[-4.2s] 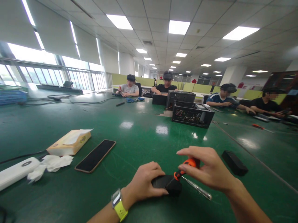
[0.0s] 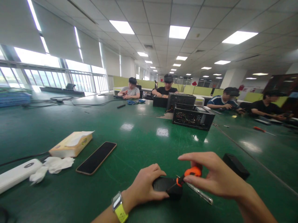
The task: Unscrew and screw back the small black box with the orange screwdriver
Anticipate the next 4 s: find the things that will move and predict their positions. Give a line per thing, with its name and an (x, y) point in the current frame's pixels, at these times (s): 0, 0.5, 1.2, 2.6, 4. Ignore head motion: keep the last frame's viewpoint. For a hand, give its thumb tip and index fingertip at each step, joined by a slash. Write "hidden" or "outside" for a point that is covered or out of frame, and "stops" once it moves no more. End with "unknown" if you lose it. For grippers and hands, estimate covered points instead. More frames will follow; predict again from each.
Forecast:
orange and black screwdriver: (182, 180) (180, 176) (180, 176) (187, 170) (187, 170)
clear tester screwdriver: (199, 192) (199, 192) (199, 192) (193, 186) (191, 190)
right hand: (186, 176)/(178, 162) (187, 175)/(179, 163) (187, 175)/(179, 163) (197, 187)/(197, 186) (192, 193)/(188, 192)

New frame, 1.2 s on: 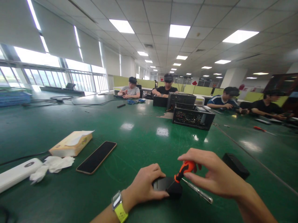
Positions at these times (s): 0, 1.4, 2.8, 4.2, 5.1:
orange and black screwdriver: (180, 175) (187, 169) stops
small black box: (168, 187) (170, 187) (170, 187) (189, 177) (220, 160)
clear tester screwdriver: (199, 191) (192, 186) (191, 189) hidden (194, 188)
left hand: (169, 198)/(166, 180) (168, 195)/(166, 182) (168, 195)/(166, 181) (168, 185)/(167, 172) (163, 177)/(165, 172)
right hand: (187, 174)/(178, 163) (197, 187)/(197, 186) (192, 193)/(188, 191) (192, 181)/(190, 172) (199, 165)/(199, 159)

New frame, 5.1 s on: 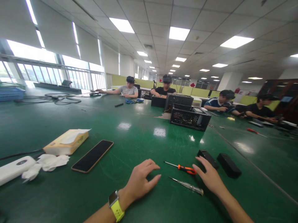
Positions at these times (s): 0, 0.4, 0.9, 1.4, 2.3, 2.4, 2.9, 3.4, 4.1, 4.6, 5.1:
orange and black screwdriver: (183, 168) (183, 168) (183, 168) (183, 168) (183, 168) (183, 168) (183, 168) (183, 168) (184, 166) (195, 166) (194, 167)
small black box: (208, 159) (208, 159) (208, 159) (208, 159) (208, 159) (208, 159) (216, 158) (219, 159) stops
small black box: (229, 165) (227, 161) (226, 158) (232, 163) (168, 183) (168, 183) (167, 184) (165, 183) (166, 181) stops
clear tester screwdriver: (189, 186) (189, 186) (189, 186) (189, 186) (189, 186) (189, 186) (189, 186) (185, 185) (188, 174) stops
left hand: (159, 176)/(161, 171) (159, 176)/(161, 171) (158, 176)/(161, 172) (158, 176)/(161, 172) (165, 193)/(163, 176) (164, 192)/(163, 176) (163, 191)/(162, 177) (161, 189)/(161, 176) (161, 184)/(161, 175) stops
right hand: (195, 165)/(195, 159) (220, 159)/(225, 154) (215, 158)/(223, 159) (234, 162)/(233, 160) (176, 192)/(169, 187) (181, 182)/(176, 175) (200, 159)/(203, 153) (189, 185)/(185, 162) (187, 170)/(185, 167) (202, 162)/(200, 161) (201, 163)/(198, 163)

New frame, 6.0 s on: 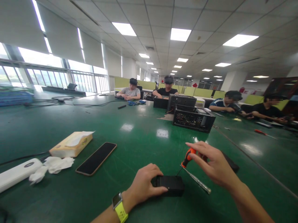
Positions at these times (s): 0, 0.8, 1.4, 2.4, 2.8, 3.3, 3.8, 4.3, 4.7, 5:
orange and black screwdriver: (186, 162) (188, 167) (186, 164) (185, 172) (181, 172) (182, 177) (180, 177) (181, 175) (181, 176) (184, 181)
right hand: (192, 154)/(184, 147) (190, 158)/(187, 151) (191, 158)/(186, 149) (187, 157)/(191, 167) (184, 160)/(184, 161) (185, 168)/(182, 159) (185, 168)/(181, 160) (186, 168)/(180, 158) (187, 169)/(180, 160) (186, 173)/(184, 164)

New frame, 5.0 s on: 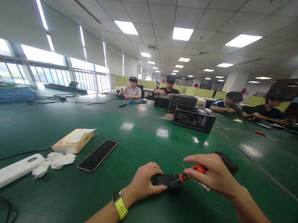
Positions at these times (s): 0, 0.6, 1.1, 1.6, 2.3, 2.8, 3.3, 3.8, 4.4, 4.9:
right hand: (186, 171)/(184, 162) (188, 170)/(182, 162) (189, 172)/(182, 164) (189, 171)/(184, 163) (190, 170)/(182, 162) (190, 172)/(182, 161) (187, 178)/(193, 174) (188, 174)/(190, 172) (188, 173)/(185, 165) (188, 168)/(184, 161)

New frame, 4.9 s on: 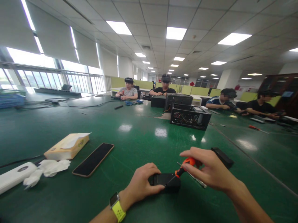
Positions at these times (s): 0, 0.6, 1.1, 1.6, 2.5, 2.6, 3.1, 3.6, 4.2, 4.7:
orange and black screwdriver: (180, 172) (180, 169) (179, 169) (178, 167) (184, 175) (190, 166) (178, 179) stops
clear tester screwdriver: (194, 177) (194, 177) (194, 177) (194, 177) (194, 177) (194, 177) (194, 177) (191, 170) (201, 181) (200, 182)
right hand: (184, 166)/(180, 160) (183, 163)/(179, 155) (177, 162)/(177, 158) (183, 162)/(177, 155) (187, 169)/(187, 167) (192, 162)/(191, 161) (181, 186)/(180, 183) (193, 174)/(194, 177) (200, 179)/(201, 184) (199, 179)/(200, 183)

